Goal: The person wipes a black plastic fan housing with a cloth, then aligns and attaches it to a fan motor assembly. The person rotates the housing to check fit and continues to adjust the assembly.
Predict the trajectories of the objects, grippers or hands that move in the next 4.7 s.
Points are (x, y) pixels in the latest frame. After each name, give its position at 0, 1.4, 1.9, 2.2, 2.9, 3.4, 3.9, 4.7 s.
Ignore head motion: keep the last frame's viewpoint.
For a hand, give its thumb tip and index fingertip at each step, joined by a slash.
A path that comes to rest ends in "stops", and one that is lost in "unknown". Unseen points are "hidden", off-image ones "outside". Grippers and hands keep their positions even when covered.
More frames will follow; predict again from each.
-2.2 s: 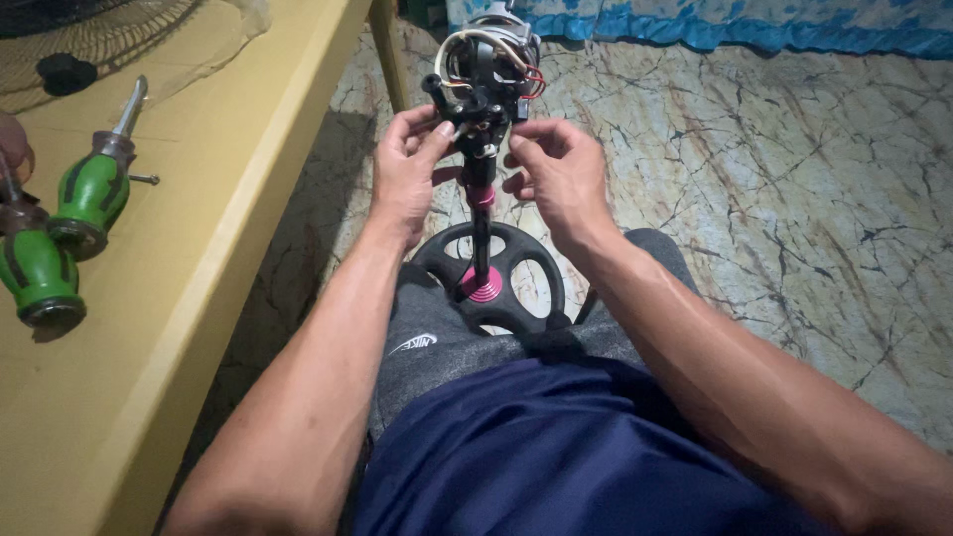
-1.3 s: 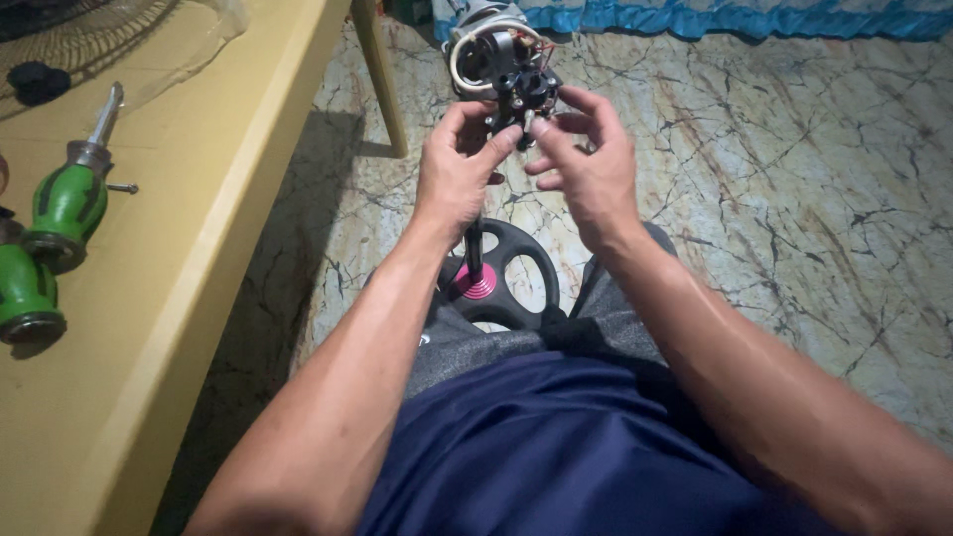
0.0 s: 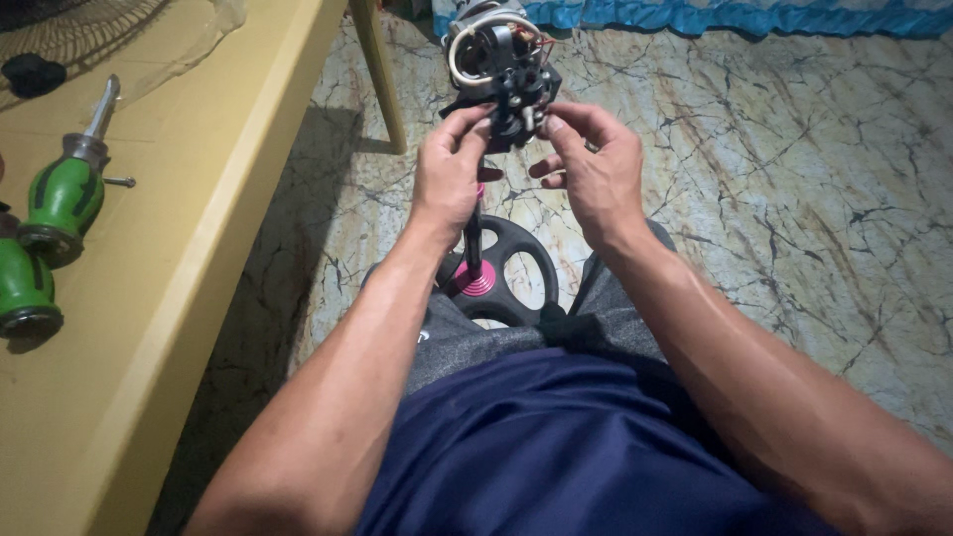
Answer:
stand fan with exposed motor assembly: (499, 71) (471, 76) (471, 76) (471, 76) (480, 73) (482, 67) (515, 50) (521, 64)
left hand: (487, 122)/(501, 107) (387, 137)/(391, 161) (371, 156)/(381, 171) (423, 174)/(397, 145) (536, 132)/(446, 90) (513, 125)/(470, 92) (471, 53)/(472, 26) (458, 47)/(469, 54)
right hand: (553, 121)/(545, 107) (484, 156)/(487, 165) (450, 153)/(453, 173) (497, 118)/(507, 104) outside/(459, 52) outside/(470, 24) (573, 21)/(541, 37) (546, 76)/(550, 72)

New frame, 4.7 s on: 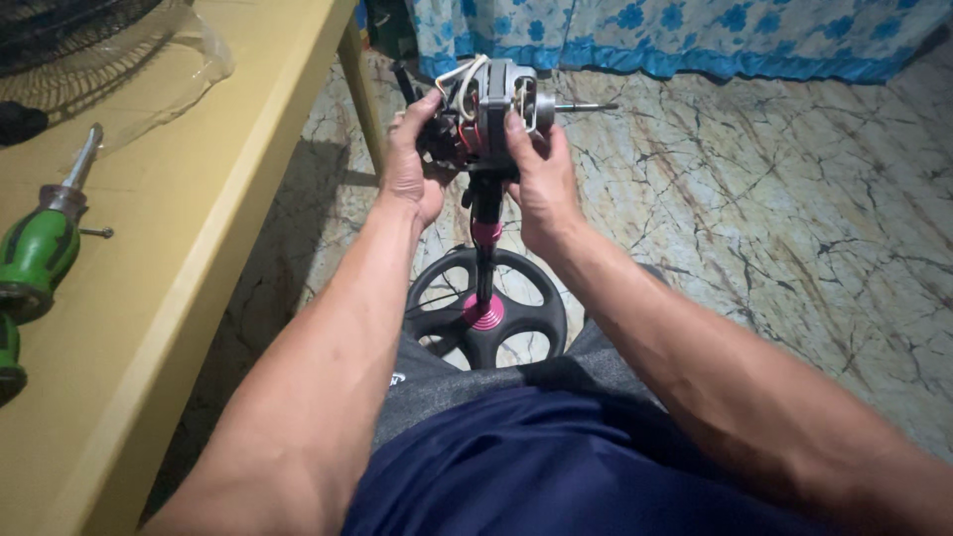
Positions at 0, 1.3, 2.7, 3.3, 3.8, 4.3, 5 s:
left hand: (433, 95)/(444, 101) (431, 132)/(429, 114) (409, 125)/(413, 128) (415, 134)/(415, 132) (414, 142)/(413, 143) (437, 129)/(402, 102) (431, 103)/(432, 83)
right hand: (515, 121)/(521, 116) (540, 123)/(531, 121) (555, 113)/(534, 117) stops

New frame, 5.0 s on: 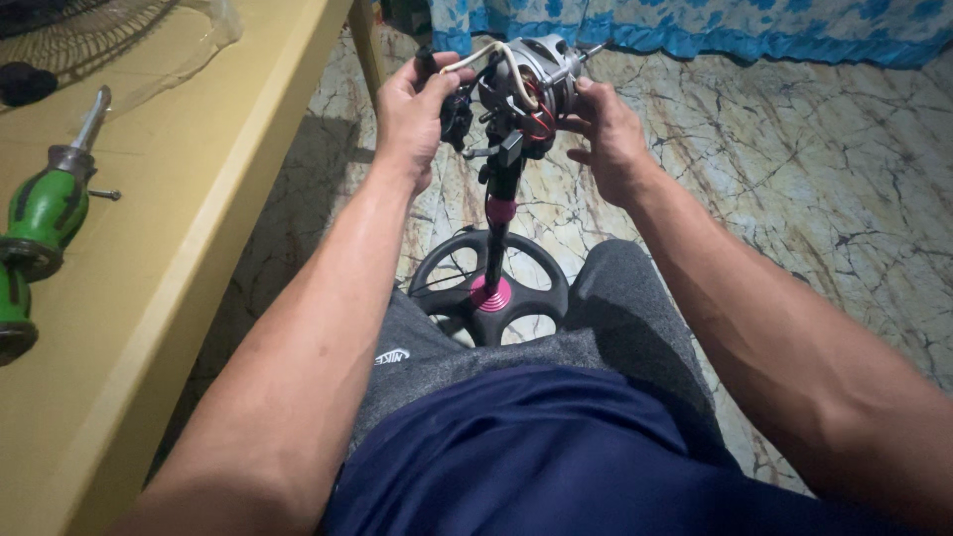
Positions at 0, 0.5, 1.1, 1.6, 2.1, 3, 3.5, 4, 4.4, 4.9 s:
left hand: (456, 74)/(457, 54) (427, 70)/(448, 67) (454, 117)/(448, 87) (454, 117)/(442, 88) (460, 105)/(425, 92) (470, 103)/(425, 87) (482, 121)/(426, 88) (478, 125)/(431, 92) (454, 131)/(401, 100) (314, 144)/(314, 165)
right hand: (587, 84)/(564, 95) (589, 81)/(564, 95) (590, 82)/(564, 95) (587, 85)/(562, 101) (581, 88)/(563, 96) (586, 84)/(564, 93) (588, 87)/(567, 99) (585, 86)/(559, 99) (613, 97)/(590, 119) (466, 134)/(468, 164)

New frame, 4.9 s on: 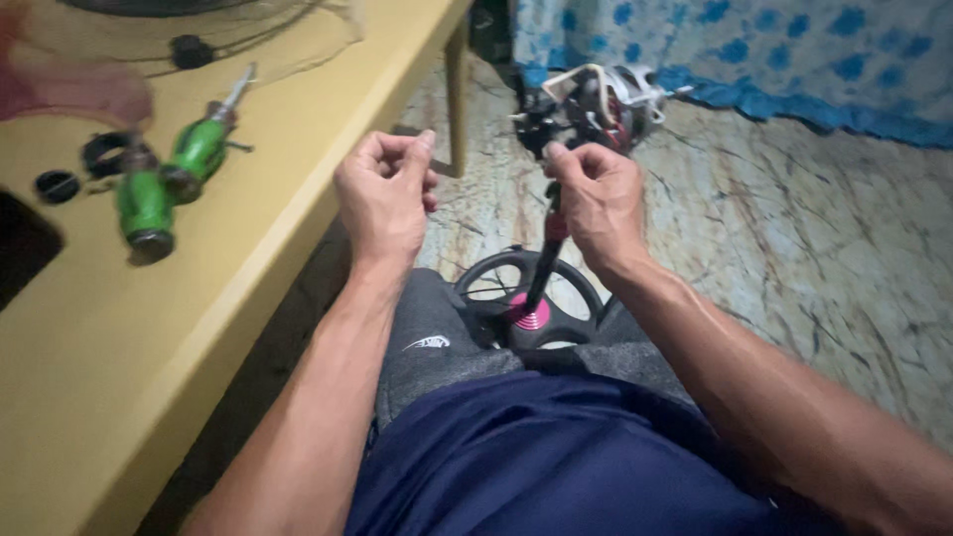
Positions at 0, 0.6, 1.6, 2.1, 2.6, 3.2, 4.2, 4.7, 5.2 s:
black plastic fan housing: (25, 246) (25, 246) outside outside (387, 100) (455, 193) (462, 218) (446, 214) (446, 212)
pink and white cloth: hidden outside outside (45, 135) (575, 48) (564, 181) (561, 203) (500, 234) (502, 192)
left hand: (427, 137)/(421, 156) (41, 211)/outside outside outside (332, 131)/(359, 145) (437, 222)/(455, 222) (396, 179)/(463, 188) (379, 190)/(454, 184) (366, 188)/(449, 180)
right hand: (559, 151)/(553, 179) (282, 183)/(301, 197) outside (124, 98)/(82, 84) (597, 54)/(566, 69) (535, 203)/(559, 172) (555, 235)/(543, 211) (506, 255)/(506, 207) (486, 209)/(503, 179)

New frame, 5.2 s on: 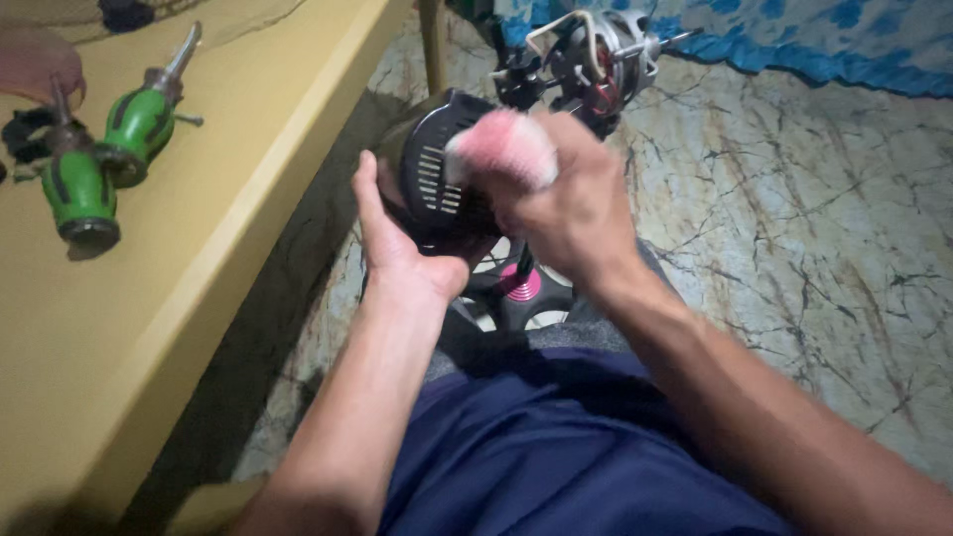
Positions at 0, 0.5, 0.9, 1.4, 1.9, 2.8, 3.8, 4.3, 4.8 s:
black plastic fan housing: (439, 176) (421, 168) (471, 192) (427, 181) (420, 180) (463, 185) (470, 158) (473, 174) (417, 164)
pink and white cloth: (503, 149) (460, 153) (553, 86) (497, 136) (481, 155) (565, 114) (566, 132) (569, 109) (494, 176)
left hand: (352, 152)/(441, 141) (419, 159)/(411, 134) (408, 186)/(470, 175) (377, 179)/(428, 156) (362, 168)/(419, 139) (377, 177)/(456, 164) (435, 144)/(465, 140) (428, 163)/(491, 173) (359, 140)/(432, 131)
right hand: (486, 169)/(503, 135) (475, 173)/(471, 113) (544, 103)/(540, 58) (500, 168)/(492, 124) (493, 172)/(489, 115) (556, 144)/(554, 113) (570, 133)/(561, 109) (571, 120)/(566, 88) (534, 193)/(515, 182)

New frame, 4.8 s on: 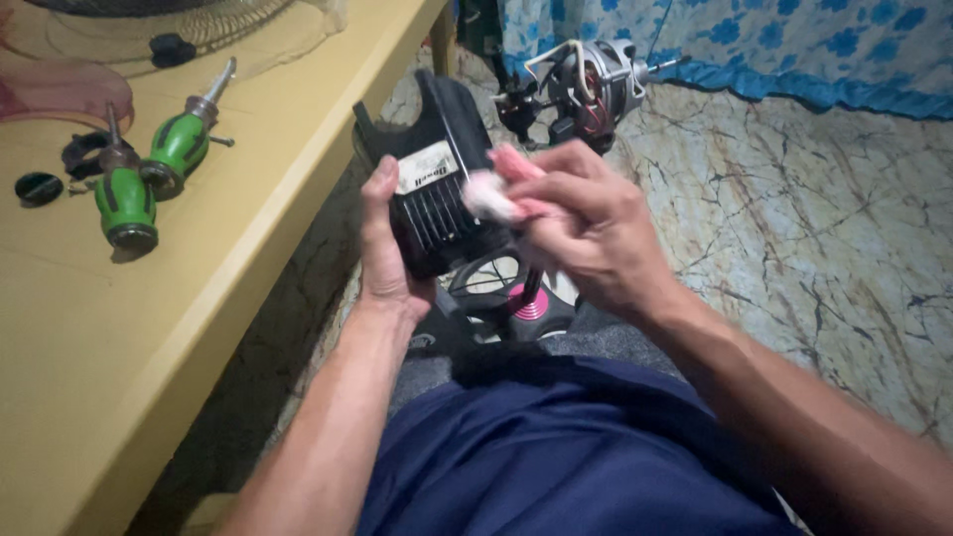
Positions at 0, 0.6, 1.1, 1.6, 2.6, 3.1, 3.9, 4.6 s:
black plastic fan housing: (432, 179) (435, 190) (463, 191) (406, 206) (429, 195) (467, 188) (441, 192) (434, 193)
pink and white cloth: (503, 191) (482, 153) (505, 62) (455, 224) (520, 166) (509, 87) (475, 115) (459, 147)
left hand: (379, 155)/(446, 150) (356, 183)/(436, 165) (377, 190)/(451, 174) (335, 209)/(410, 175) (346, 205)/(427, 177) (396, 189)/(461, 179) (388, 200)/(452, 184) (358, 211)/(439, 184)
right hand: (542, 207)/(524, 196) (512, 191)/(490, 168) (523, 79)/(511, 71) (501, 237)/(476, 226) (542, 154)/(527, 152) (524, 118)/(513, 96) (489, 137)/(480, 128) (497, 191)/(469, 160)

